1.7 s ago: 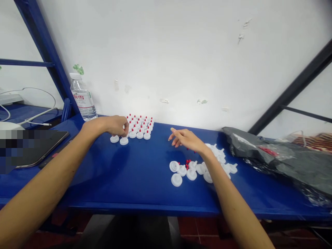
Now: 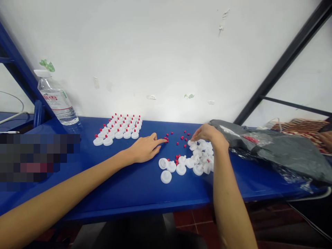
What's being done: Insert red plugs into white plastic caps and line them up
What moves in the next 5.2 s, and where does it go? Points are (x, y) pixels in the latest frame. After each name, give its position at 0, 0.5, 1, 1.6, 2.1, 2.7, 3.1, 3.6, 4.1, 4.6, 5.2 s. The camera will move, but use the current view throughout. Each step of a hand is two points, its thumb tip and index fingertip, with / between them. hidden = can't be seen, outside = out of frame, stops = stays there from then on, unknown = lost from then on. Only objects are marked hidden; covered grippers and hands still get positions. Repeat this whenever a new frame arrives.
white plastic cap: (191, 143) (174, 133) (170, 138) (166, 140) (163, 138) (159, 138) (146, 140) (120, 141) (119, 141) stops
white plastic cap: hidden hidden hidden hidden hidden hidden hidden hidden hidden (191, 144) (177, 131)
small red plug: (167, 140) (164, 140) (160, 139) (160, 139) (158, 136) hidden hidden hidden hidden (116, 135) (116, 135)
left hand: (161, 147)/(167, 141) (162, 147)/(163, 147) (160, 139)/(160, 139) (161, 139)/(162, 140) (159, 135)/(158, 136) (158, 133)/(157, 134) (145, 137)/(146, 137) (118, 135)/(120, 138) (143, 135)/(145, 135) (160, 142)/(165, 140) (163, 141)/(166, 141)
right hand: (194, 141)/(194, 139) (175, 128)/(177, 129) (163, 130)/(162, 133) (159, 132)/(158, 132) (157, 130)/(155, 129) (155, 130)/(151, 130) (165, 120)/(160, 121) (163, 124)/(160, 127) (178, 124)/(177, 124) (186, 143)/(191, 141) (174, 128)/(175, 130)

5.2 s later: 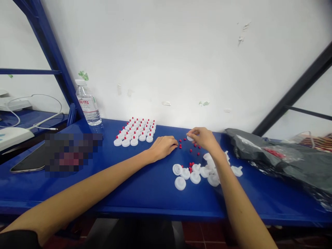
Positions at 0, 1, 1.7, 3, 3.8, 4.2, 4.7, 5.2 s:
white plastic cap: (190, 138) (174, 137) (173, 138) (150, 147) (144, 144) (142, 142) stops
white plastic cap: hidden hidden hidden hidden hidden (207, 156) (206, 156) (180, 138)
small red plug: hidden (167, 140) (168, 138) hidden hidden (142, 137) stops
left hand: (177, 146)/(179, 147) (168, 137)/(168, 139) (168, 137)/(168, 140) (151, 142)/(152, 144) (157, 135)/(157, 139) (174, 153)/(181, 146) (176, 152)/(180, 147) (177, 145)/(177, 144)
right hand: (188, 134)/(188, 136) (174, 139)/(174, 135) (174, 141)/(173, 135) (179, 133)/(178, 129) (199, 133)/(200, 134) (201, 145)/(205, 145) (205, 158)/(203, 152) (179, 135)/(178, 133)

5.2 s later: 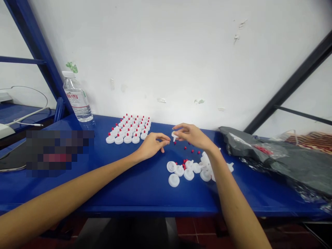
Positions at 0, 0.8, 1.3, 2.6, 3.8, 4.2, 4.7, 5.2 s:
white plastic cap: (175, 136) (168, 130) (167, 134) (161, 142) (152, 146) (144, 141) stops
small red plug: (171, 139) (165, 132) hidden hidden hidden hidden hidden (143, 135)
left hand: (171, 142)/(171, 142) (167, 134)/(166, 132) (167, 129)/(168, 134) (169, 146)/(166, 146) (153, 142)/(153, 145) (143, 138)/(145, 141) (167, 146)/(168, 147) (175, 166)/(172, 163)
right hand: (174, 133)/(173, 130) (169, 127)/(166, 129) (168, 130)/(164, 137) (174, 133)/(170, 128) (170, 131)/(167, 129) (170, 130)/(167, 131) (193, 130)/(192, 130) (195, 144)/(197, 143)

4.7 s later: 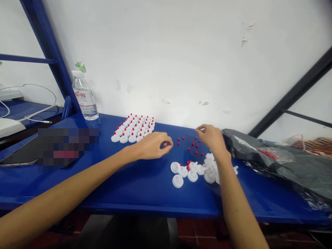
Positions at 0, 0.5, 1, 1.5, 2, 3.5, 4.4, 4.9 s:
white plastic cap: (175, 167) (176, 166) (174, 156) (177, 138) (174, 140) (171, 140) (171, 139) (156, 147)
small red plug: hidden hidden hidden (156, 164) (168, 139) (171, 133) (171, 133) (162, 136)
left hand: (172, 147)/(172, 148) (180, 167)/(176, 163) (176, 159)/(174, 154) (171, 160)/(168, 150) (171, 140)/(169, 142) (174, 145)/(174, 134) (172, 135)/(173, 132) (155, 142)/(160, 143)
right hand: (198, 131)/(196, 132) (199, 145)/(200, 145) (184, 146)/(187, 147) (176, 140)/(177, 141) (174, 142)/(172, 137) (173, 143)/(170, 129) (173, 141)/(171, 128) (178, 130)/(176, 130)

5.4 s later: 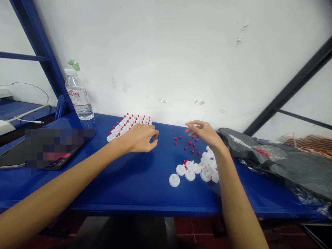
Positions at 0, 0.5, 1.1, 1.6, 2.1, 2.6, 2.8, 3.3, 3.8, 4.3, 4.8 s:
white plastic cap: hidden (210, 149) (191, 135) (173, 144) (175, 147) (176, 148) (176, 148) (175, 149) (174, 143) (135, 142) (136, 143)
small red plug: (152, 139) (145, 141) stops
small red plug: (176, 138) (176, 138) (179, 137) hidden hidden hidden hidden hidden (173, 138) (135, 138) (135, 138)
left hand: (155, 141)/(154, 142) (174, 148)/(177, 142) (179, 140)/(180, 141) (172, 136)/(174, 138) (176, 142)/(179, 143) (178, 142)/(180, 143) (177, 144)/(180, 144) (176, 145)/(178, 146) (174, 140)/(177, 141) (135, 140)/(139, 140) (153, 142)/(155, 142)
right hand: (187, 125)/(187, 126) (205, 150)/(206, 149) (195, 132)/(193, 126) (175, 142)/(172, 135) (178, 151)/(175, 139) (176, 153)/(173, 142) (176, 153)/(173, 142) (176, 154)/(173, 142) (179, 147)/(174, 132) (179, 131)/(178, 131) (189, 159)/(186, 155)

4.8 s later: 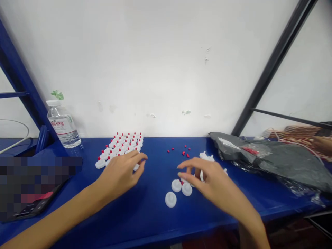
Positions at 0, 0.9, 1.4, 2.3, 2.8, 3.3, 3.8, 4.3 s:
white plastic cap: (171, 199) (160, 198) (159, 201) (158, 205) (159, 203) (159, 203) (119, 173) (116, 170)
small red plug: (168, 151) (158, 164) (157, 186) (156, 194) (158, 192) (158, 193) (119, 165) (115, 164)
left hand: (143, 163)/(147, 161) (162, 166)/(163, 167) (158, 181)/(160, 183) (158, 202)/(162, 194) (159, 217)/(163, 193) (159, 219)/(163, 194) (121, 177)/(125, 165) (113, 174)/(113, 173)
right hand: (180, 176)/(177, 171) (158, 201)/(159, 200) (154, 201)/(164, 180) (155, 200)/(167, 181) (157, 198)/(167, 182) (157, 198)/(167, 183) (165, 192)/(166, 182) (164, 195)/(161, 189)

